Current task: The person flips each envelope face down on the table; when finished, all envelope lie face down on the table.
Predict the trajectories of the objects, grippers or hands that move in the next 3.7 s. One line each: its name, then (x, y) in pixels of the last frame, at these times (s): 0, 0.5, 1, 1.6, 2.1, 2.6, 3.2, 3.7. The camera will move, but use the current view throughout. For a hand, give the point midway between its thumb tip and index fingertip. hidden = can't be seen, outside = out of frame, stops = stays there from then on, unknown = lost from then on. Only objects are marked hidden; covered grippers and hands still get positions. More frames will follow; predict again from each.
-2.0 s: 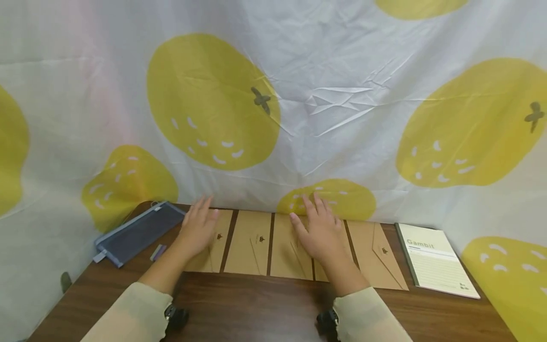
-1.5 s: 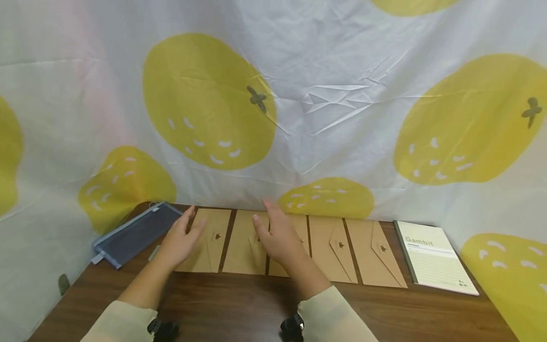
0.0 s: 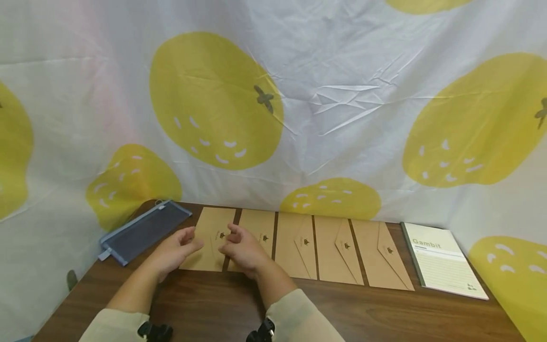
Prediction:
left hand: (207, 231) (213, 232) (219, 227) (215, 219) (205, 216) (197, 224) (204, 227) (227, 215)
right hand: (230, 232) (228, 230) (222, 228) (213, 230) (221, 233) (229, 231) (229, 228) (251, 222)

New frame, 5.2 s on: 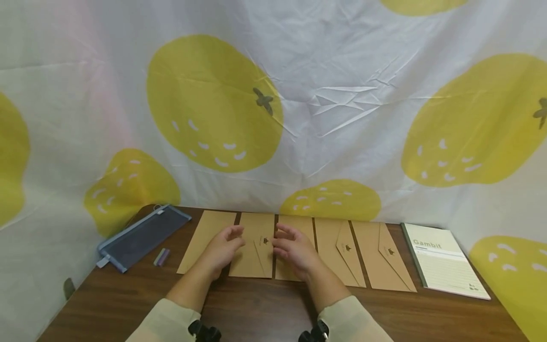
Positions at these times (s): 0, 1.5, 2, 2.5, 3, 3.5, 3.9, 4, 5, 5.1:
left hand: (250, 229) (260, 225) (252, 219) (239, 224) (243, 230) (242, 228) (245, 228) (246, 227) (289, 224) (289, 225)
right hand: (278, 229) (258, 230) (259, 234) (269, 232) (272, 229) (272, 230) (273, 228) (275, 227) (322, 226) (322, 227)

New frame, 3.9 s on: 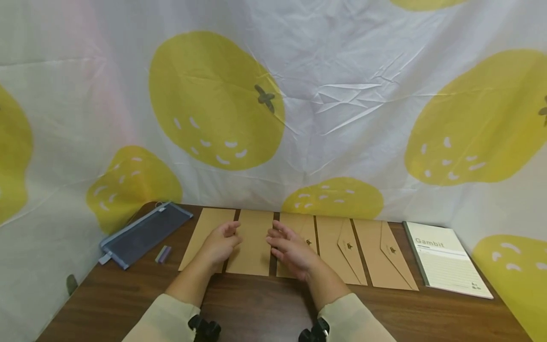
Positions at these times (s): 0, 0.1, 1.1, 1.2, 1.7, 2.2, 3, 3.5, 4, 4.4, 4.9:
left hand: (246, 226) (248, 225) (290, 222) (290, 223) (292, 228) (295, 230) (310, 236) (312, 231) (306, 228) (297, 224) (283, 228)
right hand: (275, 226) (276, 225) (323, 224) (323, 225) (322, 227) (321, 226) (312, 225) (309, 223) (305, 226) (307, 230) (313, 230)

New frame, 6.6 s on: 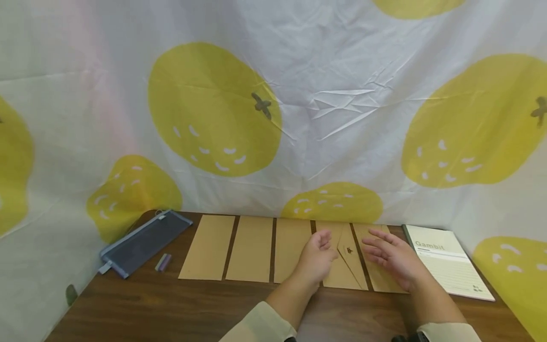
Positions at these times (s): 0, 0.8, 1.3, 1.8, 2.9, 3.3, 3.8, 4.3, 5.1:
left hand: (333, 238) (334, 245) (337, 248) (351, 249) (341, 241) (332, 242) (330, 244) (334, 243) (373, 254)
right hand: (367, 229) (360, 236) (362, 235) (353, 232) (347, 238) (354, 237) (357, 236) (357, 236) (393, 230)

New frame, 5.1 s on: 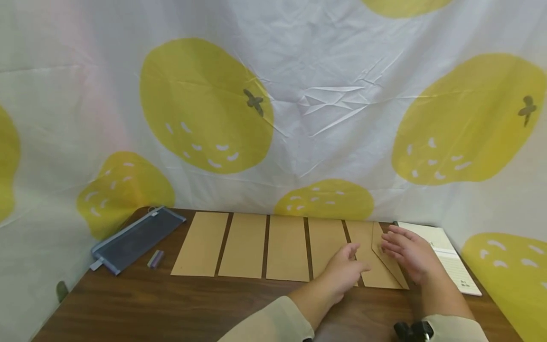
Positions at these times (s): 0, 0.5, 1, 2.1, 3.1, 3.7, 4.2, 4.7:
left hand: (364, 249) (369, 249) (370, 253) (374, 256) (381, 243) (371, 244) (364, 248) (364, 249)
right hand: (384, 227) (392, 231) (392, 232) (392, 236) (378, 229) (388, 230) (393, 229) (394, 229)

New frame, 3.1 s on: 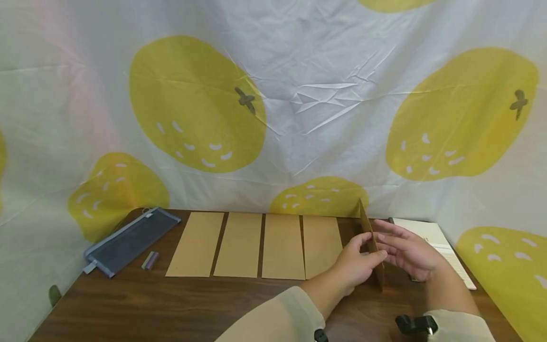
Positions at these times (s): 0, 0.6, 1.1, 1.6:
left hand: (376, 239) (366, 241) (359, 244) (359, 246)
right hand: (373, 225) (383, 226) (388, 225) (389, 225)

